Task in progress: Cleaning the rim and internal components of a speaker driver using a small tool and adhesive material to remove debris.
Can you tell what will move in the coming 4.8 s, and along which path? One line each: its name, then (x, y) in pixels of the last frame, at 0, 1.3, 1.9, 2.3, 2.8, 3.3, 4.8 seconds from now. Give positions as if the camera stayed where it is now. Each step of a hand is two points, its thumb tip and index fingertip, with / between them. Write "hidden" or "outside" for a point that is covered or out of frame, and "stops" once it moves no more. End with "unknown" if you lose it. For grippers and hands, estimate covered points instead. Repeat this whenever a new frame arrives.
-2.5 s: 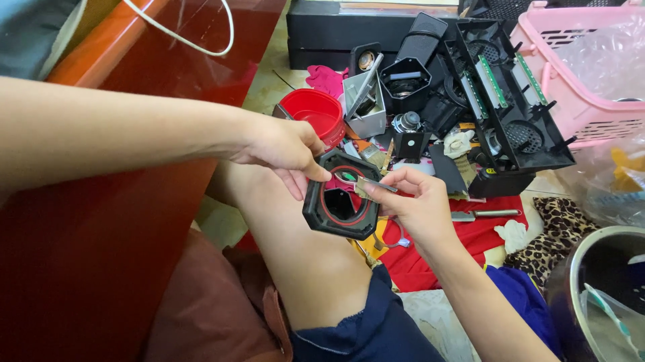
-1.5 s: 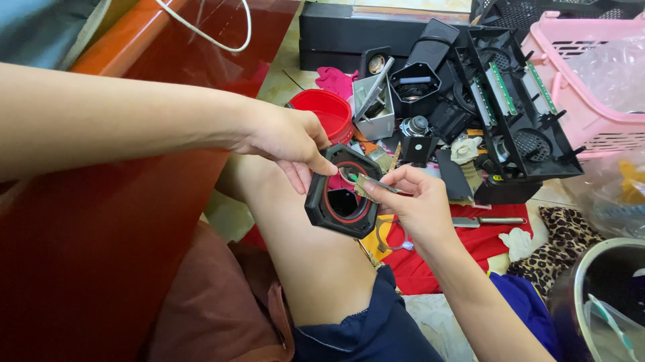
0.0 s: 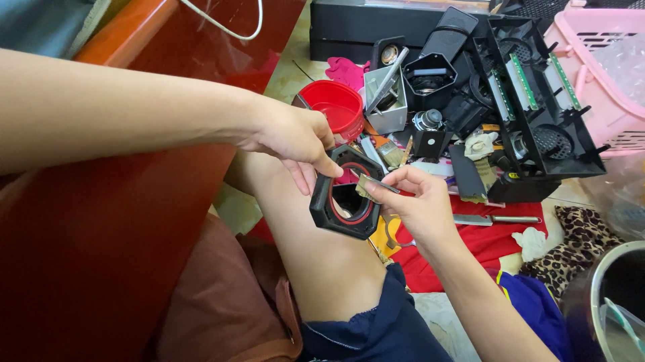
black octagonal speaker frame with red ring: (348, 192) (351, 187) (357, 192) (351, 189) (345, 188) (364, 190) (364, 181)
small folded piece of sandpaper: (374, 187) (377, 182) (397, 173) (392, 171) (386, 170) (406, 173) (407, 169)
left hand: (335, 172)/(327, 161) (341, 162)/(328, 166) (337, 170)/(333, 169) (332, 165)/(326, 165) (326, 164)/(319, 166) (345, 167)/(339, 163) (350, 155)/(341, 157)
right hand: (372, 191)/(381, 185) (373, 183)/(385, 180) (389, 174)/(401, 170) (382, 172)/(395, 167) (379, 168)/(389, 164) (395, 171)/(411, 171) (397, 168)/(408, 165)

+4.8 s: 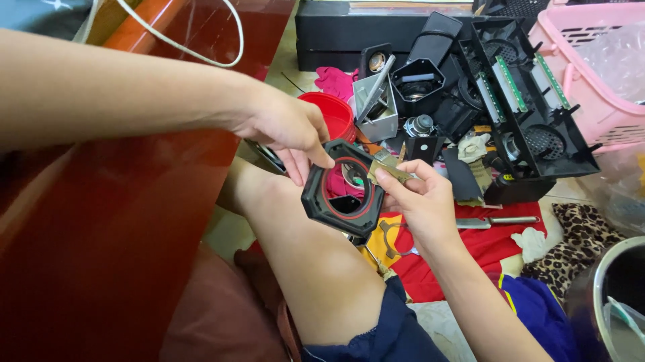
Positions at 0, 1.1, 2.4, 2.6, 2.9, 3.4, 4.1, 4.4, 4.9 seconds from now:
black octagonal speaker frame with red ring: (345, 188) (349, 196) (356, 221) (357, 213) (359, 227) (363, 218) (316, 212) (313, 215) (322, 208)
small folded piece of sandpaper: (387, 173) (390, 178) (377, 192) (389, 193) (369, 194) (365, 203) (347, 201) (344, 200) (345, 188)
left hand: (327, 163)/(320, 165) (328, 172)/(324, 171) (338, 194)/(332, 195) (341, 188)/(336, 193) (344, 200)/(337, 195) (350, 198)/(345, 193) (301, 185)/(297, 186) (301, 189)/(299, 188) (305, 183)/(304, 184)
right hand: (377, 173)/(389, 169) (382, 180)/(393, 176) (369, 197)/(384, 192) (381, 198)/(394, 195) (361, 197)/(375, 194) (353, 208)/(364, 205) (343, 208)/(353, 203) (341, 208)/(350, 204) (339, 196)/(352, 192)

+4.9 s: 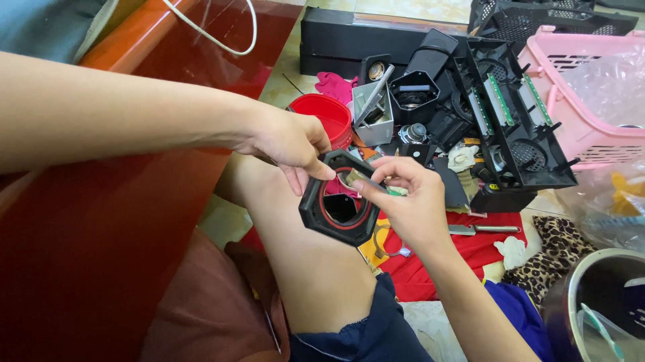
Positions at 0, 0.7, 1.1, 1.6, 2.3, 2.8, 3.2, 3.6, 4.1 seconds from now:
black octagonal speaker frame with red ring: (341, 199) (343, 198) (344, 199) (344, 201) (357, 202) (349, 198) (349, 197) (353, 201) (355, 204)
small folded piece of sandpaper: (363, 182) (361, 183) (364, 182) (365, 183) (387, 187) (377, 186) (376, 185) (380, 189) (380, 192)
left hand: (327, 173)/(323, 175) (333, 171)/(326, 173) (335, 172)/(329, 172) (333, 175)/(328, 174) (344, 178)/(339, 175) (340, 169)/(333, 170) (342, 169)/(334, 168) (341, 173)/(335, 176) (345, 179)/(340, 179)
right hand: (357, 189)/(370, 186) (354, 186)/(367, 182) (355, 187)/(366, 184) (359, 188)/(370, 184) (379, 192)/(392, 191) (371, 194)/(382, 191) stops

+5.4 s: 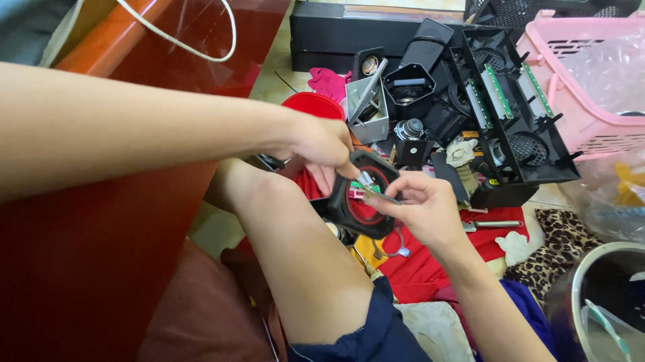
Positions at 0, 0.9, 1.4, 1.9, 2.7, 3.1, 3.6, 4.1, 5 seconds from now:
black octagonal speaker frame with red ring: (365, 195) (340, 186) (362, 193) (351, 192) (348, 187) (359, 202) (362, 198) (357, 234) (361, 241)
small folded piece of sandpaper: (379, 198) (367, 180) (383, 183) (376, 182) (385, 182) (389, 177) (397, 184) (386, 212) (382, 200)
brown cloth: (207, 310) (207, 310) (207, 310) (207, 310) (207, 310) (207, 310) (207, 310) (207, 310) (215, 348)
left hand: (350, 173)/(345, 171) (326, 161)/(319, 157) (347, 171)/(340, 164) (337, 165)/(334, 164) (329, 160)/(327, 161) (337, 175)/(335, 174) (336, 174)/(337, 178) (316, 208)/(306, 230) (268, 276)/(263, 293)
right hand: (375, 206)/(386, 200) (365, 188)/(373, 183) (376, 191)/(388, 186) (371, 190)/(381, 184) (378, 188)/(387, 183) (379, 185)/(394, 180) (389, 193)/(403, 184) (372, 215)/(375, 199) (377, 198)/(376, 212)

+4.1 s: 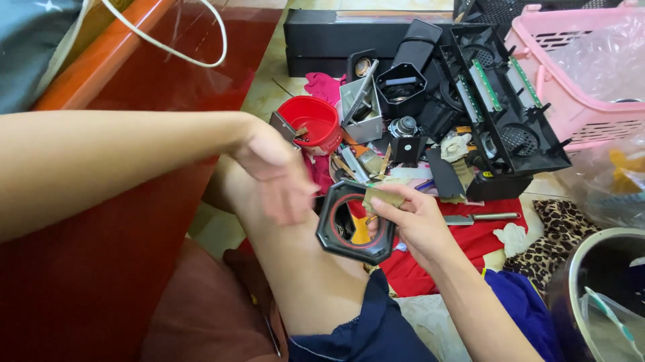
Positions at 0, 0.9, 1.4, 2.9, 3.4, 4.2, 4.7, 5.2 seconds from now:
black octagonal speaker frame with red ring: (356, 222) (360, 229) (359, 227) (340, 279) (379, 282) (342, 281) (280, 317) (273, 321)
small folded piece of sandpaper: (383, 199) (379, 188) (379, 187) (334, 231) (364, 232) (330, 233) (274, 284) (271, 274)
brown cloth: (207, 307) (221, 331) (222, 330) outside outside outside stops
left hand: (315, 196)/(306, 219) (271, 265)/(267, 283) (273, 227)/(264, 229) (226, 306)/(192, 275) (215, 332)/(200, 284) (242, 284)/(236, 283) (243, 294)/(231, 309) (214, 279)/(218, 292)
right hand: (370, 203)/(373, 188) (374, 186)/(373, 200) (374, 184)/(376, 200) (333, 239)/(331, 246) (361, 241)/(365, 259) (322, 244)/(328, 237) (260, 293)/(264, 275) (256, 279)/(264, 282)

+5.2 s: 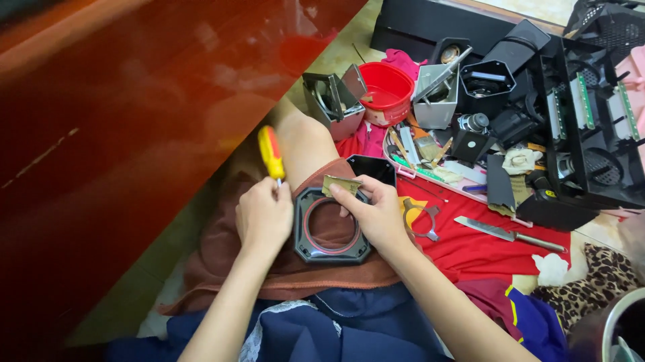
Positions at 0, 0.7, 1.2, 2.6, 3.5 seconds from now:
black octagonal speaker frame with red ring: (332, 226) (316, 236) (332, 218) (287, 197) (281, 208)
small folded piece of sandpaper: (342, 186) (331, 208) (356, 181) (303, 185) (293, 190)
yellow-handled screwdriver: (272, 157) (446, 213) (450, 236) (433, 278) (433, 278)
left hand: (284, 184)/(281, 200) (414, 231)/(410, 220) (432, 237)/(438, 228) (228, 180)/(273, 182) (226, 181)/(256, 205)
right hand: (328, 185)/(333, 191) (324, 211)/(332, 205) (352, 184)/(347, 200) (295, 187)/(301, 176) (293, 191)/(297, 187)

